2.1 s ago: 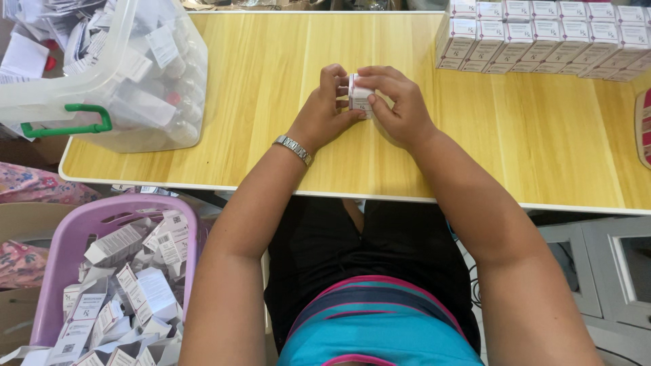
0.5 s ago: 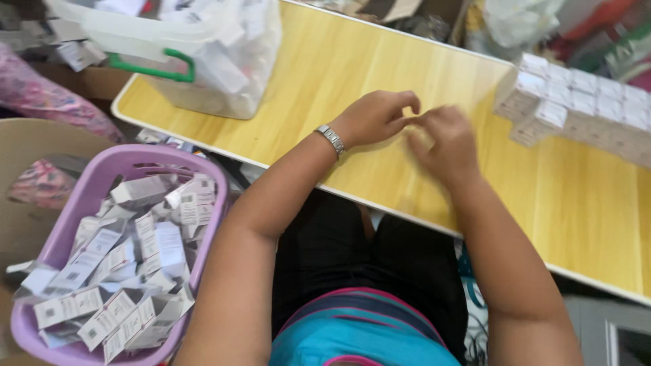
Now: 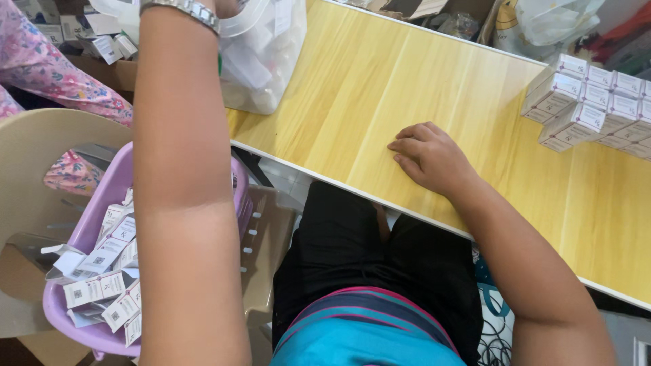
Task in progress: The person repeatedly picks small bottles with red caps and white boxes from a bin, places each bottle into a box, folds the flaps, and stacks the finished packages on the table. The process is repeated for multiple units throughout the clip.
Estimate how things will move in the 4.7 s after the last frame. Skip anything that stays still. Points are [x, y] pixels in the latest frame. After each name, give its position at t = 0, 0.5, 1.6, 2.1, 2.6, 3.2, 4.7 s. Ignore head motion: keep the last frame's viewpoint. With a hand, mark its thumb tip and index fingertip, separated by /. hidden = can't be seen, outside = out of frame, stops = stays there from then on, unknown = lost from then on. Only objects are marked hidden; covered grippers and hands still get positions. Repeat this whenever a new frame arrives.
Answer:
folded paper leaflet: hidden hidden [419, 145] [422, 137] [435, 137] [470, 138] [469, 127]
right hand: [398, 157]/[393, 148] [407, 143]/[414, 116] [425, 141]/[418, 130] [413, 149]/[419, 132] [434, 144]/[444, 128] [472, 121]/[474, 114] [360, 162]/[346, 149]

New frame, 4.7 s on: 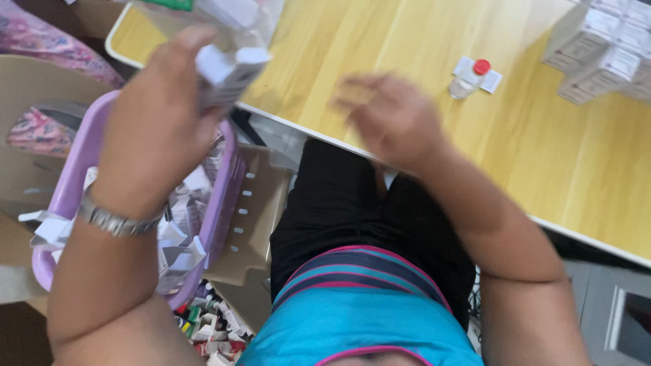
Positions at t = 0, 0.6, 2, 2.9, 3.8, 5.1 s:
small bottle with red cap: [469, 80] [501, 86] hidden [528, 85] stops
white medicine box: [230, 77] [449, 26] [456, 41] [441, 64] [437, 72] [422, 42]
left hand: [216, 114]/[205, 46] [446, 46]/outside [438, 55]/[443, 51] [427, 31]/[427, 46] [434, 90]/[441, 23] [432, 68]/[415, 7]
right hand: [357, 117]/[342, 102] [474, 92]/[492, 56] [475, 45]/[480, 36] [425, 87]/[462, 30] [478, 59]/[468, 41] [440, 73]/[442, 42]

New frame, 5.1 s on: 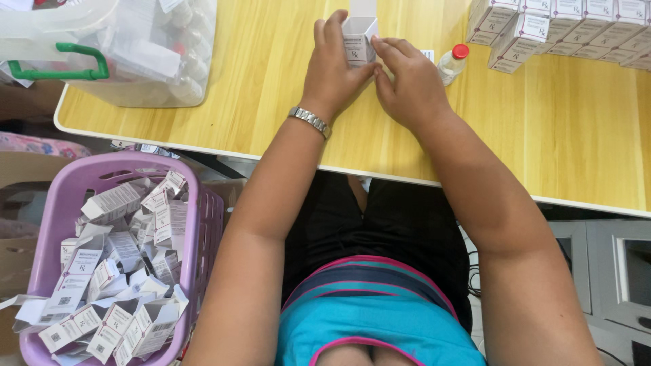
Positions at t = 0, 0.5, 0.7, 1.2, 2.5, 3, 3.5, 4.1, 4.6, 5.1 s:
folded paper leaflet: [426, 57] [445, 44] [452, 39] [468, 28] [388, 21] hidden hidden hidden hidden [384, 15]
small bottle with red cap: [453, 64] [453, 64] [453, 64] [453, 64] [404, 30] [390, 42] [391, 52] [382, 47] [396, 40] [399, 32]
white medicine box: [358, 43] [356, 40] [360, 43] [372, 50] [382, 64] [382, 69] [382, 75] [382, 73] [381, 65] [382, 66]
left hand: [374, 66]/[342, 12] [375, 59]/[345, 4] [372, 59]/[349, 5] [376, 68]/[366, 16] [400, 92]/[376, 25] [398, 87]/[372, 31] [397, 88]/[375, 36] [399, 87]/[374, 32] [399, 78]/[383, 28] [396, 80]/[378, 17]
right hand: [376, 69]/[370, 40] [396, 71]/[391, 34] [385, 82]/[387, 49] [482, 21]/[472, 16] [405, 44]/[397, 20] [386, 53]/[386, 47] [397, 68]/[378, 56] [379, 56]/[377, 37] [394, 59]/[399, 19] [400, 43]/[408, 6]

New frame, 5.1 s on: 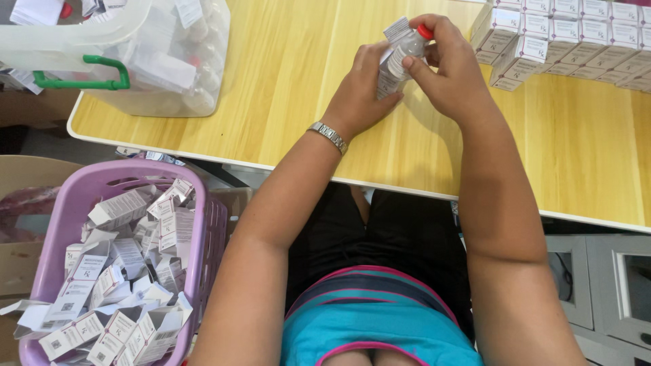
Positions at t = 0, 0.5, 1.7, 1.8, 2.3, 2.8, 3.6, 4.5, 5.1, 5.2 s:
folded paper leaflet: [398, 37] [389, 36] [373, 42] [375, 46] hidden hidden hidden hidden hidden hidden
small bottle with red cap: [407, 51] [402, 53] [384, 45] [387, 50] [402, 47] [396, 57] [392, 65] [392, 67] hidden hidden
left hand: [401, 94]/[385, 36] [399, 81]/[378, 20] [389, 69]/[366, 55] [389, 68]/[367, 60] [401, 100]/[362, 22] [396, 97]/[376, 29] [397, 88]/[375, 29] [390, 84]/[369, 39] [398, 97]/[390, 60] [397, 96]/[381, 55]
right hand: [407, 60]/[415, 27] [402, 67]/[406, 30] [376, 67]/[401, 36] [372, 66]/[399, 40] [396, 48]/[415, 33] [387, 64]/[409, 49] [381, 72]/[394, 45] [373, 84]/[388, 55] [409, 60]/[409, 38] [405, 62]/[404, 45]

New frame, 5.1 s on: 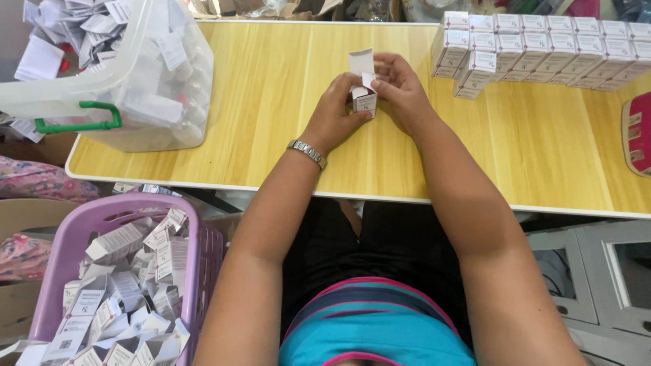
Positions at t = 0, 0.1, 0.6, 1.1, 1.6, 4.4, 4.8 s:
white medicine box: [364, 99] [364, 96] [363, 97] [363, 96] [494, 100] [468, 84] [468, 84]
folded paper leaflet: hidden hidden hidden hidden hidden [310, 137] [298, 127]
left hand: [371, 116]/[360, 84] [371, 115]/[352, 80] [372, 117]/[348, 74] [369, 118]/[348, 76] [373, 125]/[361, 79] [141, 64]/[124, 54] [141, 74]/[126, 62]
right hand: [378, 82]/[376, 63] [374, 84]/[371, 69] [366, 92]/[360, 86] [354, 111]/[365, 95] [474, 105]/[503, 96] [309, 140]/[298, 117] [316, 90]/[305, 85]

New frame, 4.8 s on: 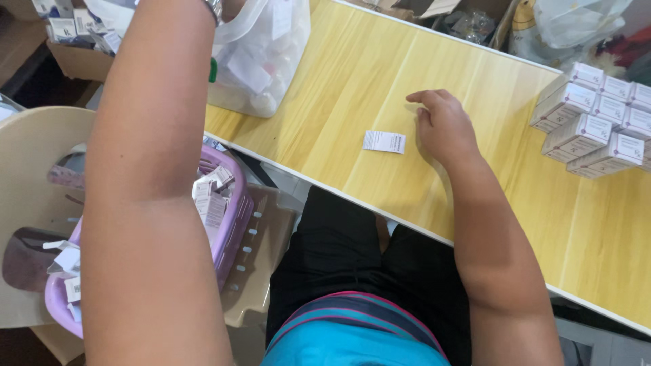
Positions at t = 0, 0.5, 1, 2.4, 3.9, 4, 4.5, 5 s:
folded paper leaflet: [384, 142] [399, 149] [439, 127] [431, 143] stops
white medicine box: hidden hidden hidden hidden [489, 77] [482, 79] [458, 93] [455, 84]
right hand: [420, 112]/[410, 102] [405, 160]/[414, 139] [436, 146]/[444, 125] [362, 175]/[349, 179] [499, 93]/[520, 59] [496, 94]/[511, 59] [485, 98]/[467, 65] [466, 122]/[471, 82]

